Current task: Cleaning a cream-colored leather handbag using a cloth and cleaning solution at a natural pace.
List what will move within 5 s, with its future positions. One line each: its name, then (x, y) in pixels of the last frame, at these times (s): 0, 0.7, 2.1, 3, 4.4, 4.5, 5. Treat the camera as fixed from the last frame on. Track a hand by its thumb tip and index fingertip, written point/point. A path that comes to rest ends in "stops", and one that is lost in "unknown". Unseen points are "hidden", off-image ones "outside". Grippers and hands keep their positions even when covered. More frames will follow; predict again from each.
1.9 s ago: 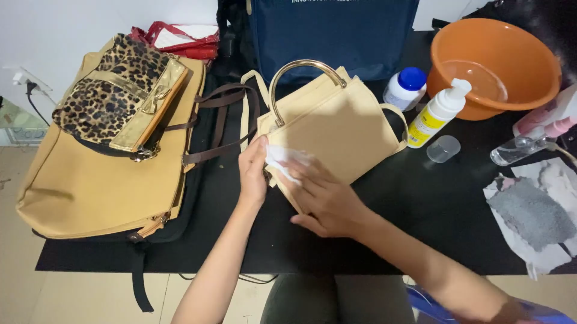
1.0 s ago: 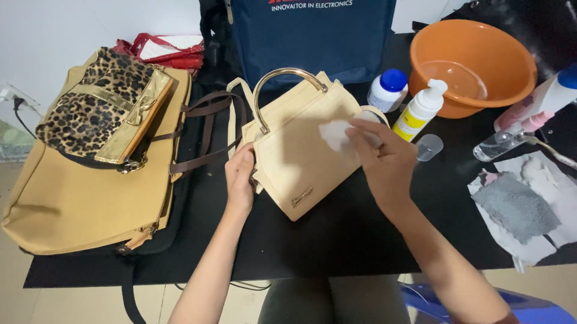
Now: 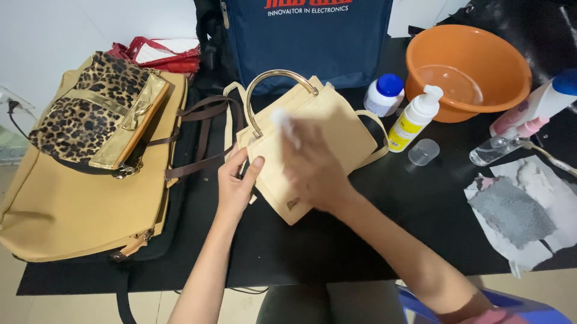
small white wipe: (284, 124) (275, 155) (342, 89) (327, 145) (357, 131) (359, 131) (341, 144)
left hand: (264, 156)/(267, 146) (258, 153)/(265, 146) (277, 161)/(274, 152) (268, 155)/(268, 147) stops
right hand: (282, 171)/(277, 133) (282, 199)/(274, 171) (346, 116)/(346, 85) (333, 185)/(322, 154) (377, 125)/(368, 125) (376, 126)/(372, 110) (341, 147)/(330, 139)

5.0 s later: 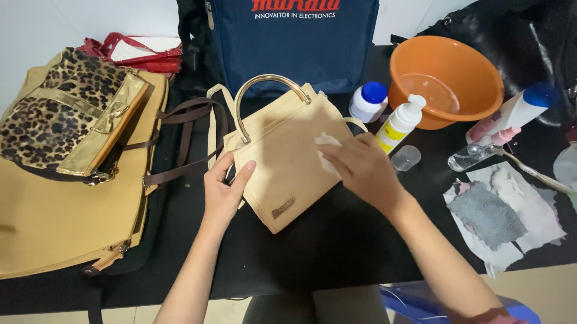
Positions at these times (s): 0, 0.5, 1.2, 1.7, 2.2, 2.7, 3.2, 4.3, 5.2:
cream leather handbag with gold handles: (288, 155) (289, 156) (290, 154) (290, 154) (290, 154) (298, 156) (307, 163) (307, 163) (296, 152)
small white wipe: (328, 151) (323, 141) (323, 130) (318, 131) (318, 150) (321, 128) (336, 179) (328, 209) (319, 165)
left hand: (255, 161)/(255, 154) (256, 163)/(255, 155) (255, 161)/(256, 154) (254, 158)/(256, 151) (251, 157)/(254, 150) (268, 167)/(267, 160) (289, 208)/(281, 203) (322, 208)/(320, 196) (247, 151)/(244, 157)
right hand: (328, 154)/(318, 146) (329, 166)/(318, 144) (317, 163)/(313, 130) (314, 166)/(309, 132) (329, 153)/(321, 141) (330, 134)/(338, 123) (343, 183)/(353, 177) (360, 201)/(340, 197) (300, 217)/(302, 171)

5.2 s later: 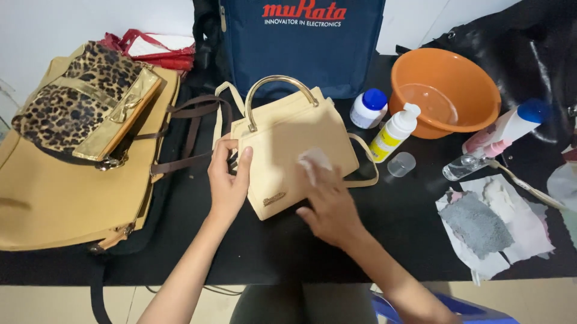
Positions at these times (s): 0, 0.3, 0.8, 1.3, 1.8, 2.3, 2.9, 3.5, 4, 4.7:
small white wipe: (314, 164) (325, 133) (339, 147) (322, 153) (317, 143) (340, 131) (342, 135) (331, 167) (303, 173) (300, 164)
left hand: (247, 146)/(244, 151) (254, 150)/(244, 159) (247, 151)/(244, 165) (246, 150)/(243, 165) (245, 149)/(245, 165) (251, 154)/(248, 168) (248, 152)/(243, 167) (244, 148)/(241, 163) stops
right hand: (293, 211)/(298, 169) (303, 168)/(309, 129) (322, 184)/(323, 150) (305, 199)/(300, 165) (295, 198)/(295, 150) (315, 178)/(322, 133) (323, 178)/(326, 138) (317, 215)/(320, 179) (287, 228)/(283, 190) (295, 206)/(280, 181)

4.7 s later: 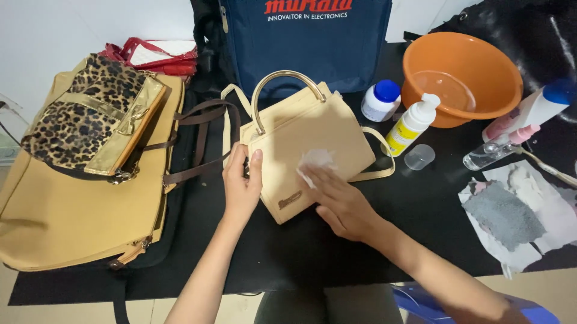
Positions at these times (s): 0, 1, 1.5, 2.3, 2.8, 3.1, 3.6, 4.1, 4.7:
cream leather handbag with gold handles: (305, 149) (304, 149) (302, 147) (301, 147) (299, 146) (295, 144) (295, 143) (297, 144) (299, 147)
small white wipe: (316, 166) (330, 158) (285, 179) (315, 180) (309, 196) (358, 138) (328, 162) (324, 152) (305, 129)
left hand: (256, 151)/(255, 167) (253, 150)/(253, 166) (249, 150)/(252, 167) (251, 149)/(252, 166) (247, 148)/(250, 165) (244, 148)/(247, 165) (240, 147)/(244, 164) (242, 147)/(246, 165) (252, 152)/(249, 167)
right hand: (314, 210)/(296, 184) (341, 198)/(322, 172) (305, 221)/(277, 202) (331, 222)/(307, 197) (320, 242)/(299, 214) (353, 170)/(342, 144) (330, 209)/(321, 176) (317, 197)/(307, 165) (298, 168)/(287, 140)

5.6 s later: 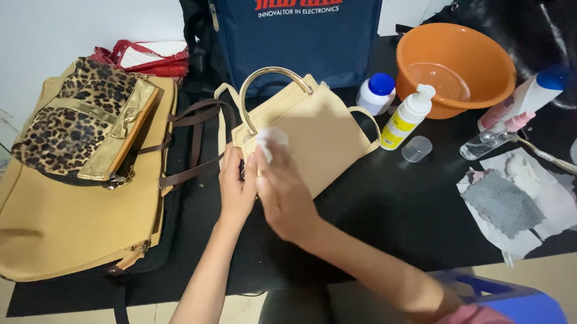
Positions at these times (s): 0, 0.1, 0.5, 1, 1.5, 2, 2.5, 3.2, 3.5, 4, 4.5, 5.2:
small white wipe: (270, 142) (283, 125) (267, 153) (275, 169) (297, 178) (292, 171) (308, 132) (327, 107) (308, 148) (320, 151) (312, 176) (340, 167)
left hand: (252, 155)/(246, 167) (251, 154)/(248, 170) (257, 165)/(249, 166) (250, 179)/(257, 165) (269, 169)/(261, 169) (268, 168)/(258, 173) (265, 165)/(256, 172) (266, 167)/(260, 174) (267, 166)/(259, 174) (265, 163)/(257, 170) (260, 158)/(254, 166) (252, 158)/(252, 165)
right hand: (258, 179)/(255, 146) (264, 165)/(267, 128) (276, 195)/(254, 170) (291, 213)/(267, 190) (310, 220)/(288, 194) (297, 217)/(282, 192) (300, 183)/(294, 148) (312, 155)/(309, 118) (303, 197)/(299, 166) (315, 179)/(300, 150) (302, 218)/(292, 174) (332, 202)/(324, 164)

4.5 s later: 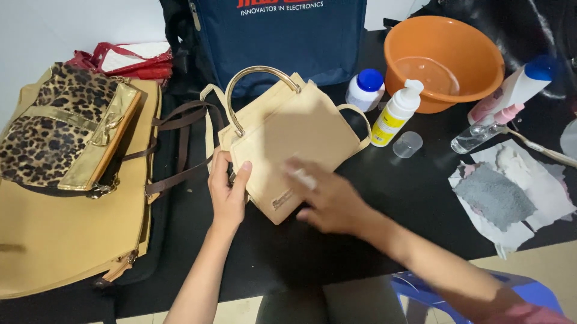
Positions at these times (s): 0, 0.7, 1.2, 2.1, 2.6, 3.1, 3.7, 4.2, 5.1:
small white wipe: (302, 176) (331, 166) (309, 173) (339, 134) (324, 145) (298, 167) (283, 171) (272, 142) (258, 207)
left hand: (247, 160)/(242, 168) (241, 160)/(241, 168) (244, 159)/(243, 167) (246, 163)/(246, 173) (241, 158)/(239, 169) (238, 157)/(237, 168) (238, 158)/(237, 168) (238, 159)/(234, 168) (218, 165)/(242, 168)
right hand: (293, 220)/(282, 176) (324, 202)/(314, 164) (306, 215)/(289, 183) (327, 162)/(322, 124) (323, 185)/(312, 144) (304, 209)/(284, 179) (288, 213)/(267, 184) (270, 180)/(260, 151) (278, 254)/(250, 226)

